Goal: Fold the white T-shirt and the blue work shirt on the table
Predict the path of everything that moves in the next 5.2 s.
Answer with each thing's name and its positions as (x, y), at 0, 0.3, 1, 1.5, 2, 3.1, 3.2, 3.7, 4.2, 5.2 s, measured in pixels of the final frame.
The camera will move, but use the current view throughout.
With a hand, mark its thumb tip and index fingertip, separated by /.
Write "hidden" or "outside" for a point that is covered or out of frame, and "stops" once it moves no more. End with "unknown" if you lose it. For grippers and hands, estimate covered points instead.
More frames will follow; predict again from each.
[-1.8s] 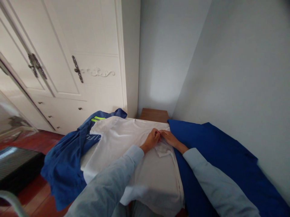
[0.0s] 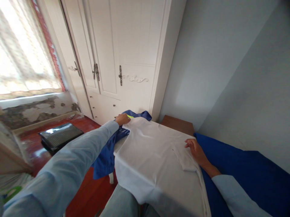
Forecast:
white T-shirt: (156, 162) (155, 162) (154, 163) (151, 160) (153, 164) (151, 163) (151, 163) (158, 166) stops
left hand: (131, 120)/(130, 118) (134, 116)/(135, 117) (138, 144)/(139, 138) (131, 132)/(134, 130) (134, 138)/(138, 138) (138, 141)/(142, 139) (138, 140)/(141, 138) (140, 141)/(141, 141) (141, 141)/(142, 139) (140, 138)/(141, 138)
right hand: (188, 141)/(186, 143) (181, 143)/(181, 146) (152, 128)/(153, 126) (149, 120)/(150, 119) (149, 134)/(142, 131) (142, 129)/(141, 127) (144, 130)/(142, 128) (156, 147)/(154, 139) (148, 150)/(147, 143) unknown

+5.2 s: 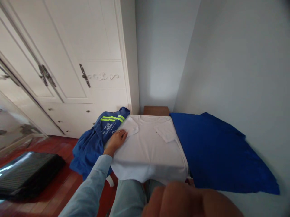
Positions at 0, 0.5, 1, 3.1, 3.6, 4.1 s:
white T-shirt: (150, 148) (150, 148) (150, 148) hidden (149, 155) (150, 153)
left hand: (127, 133)/(127, 134) (126, 133)/(127, 134) (126, 132)/(127, 134) (123, 135)/(124, 132) (120, 177)/(120, 172) (126, 182)/(123, 178)

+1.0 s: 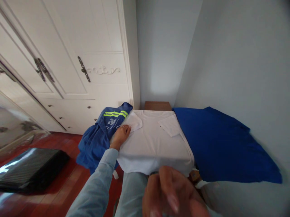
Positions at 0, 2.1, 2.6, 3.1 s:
white T-shirt: (155, 142) hidden (154, 149) (154, 147)
left hand: (130, 127)/(131, 129) (128, 130)/(128, 127) (126, 171)/(126, 166) (132, 175)/(129, 171)

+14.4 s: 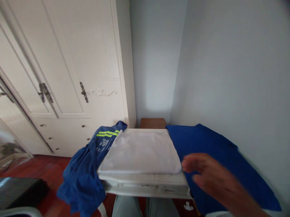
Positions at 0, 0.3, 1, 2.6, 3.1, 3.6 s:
white T-shirt: (142, 151) (142, 151) (140, 150) (144, 155) (147, 157) (147, 158)

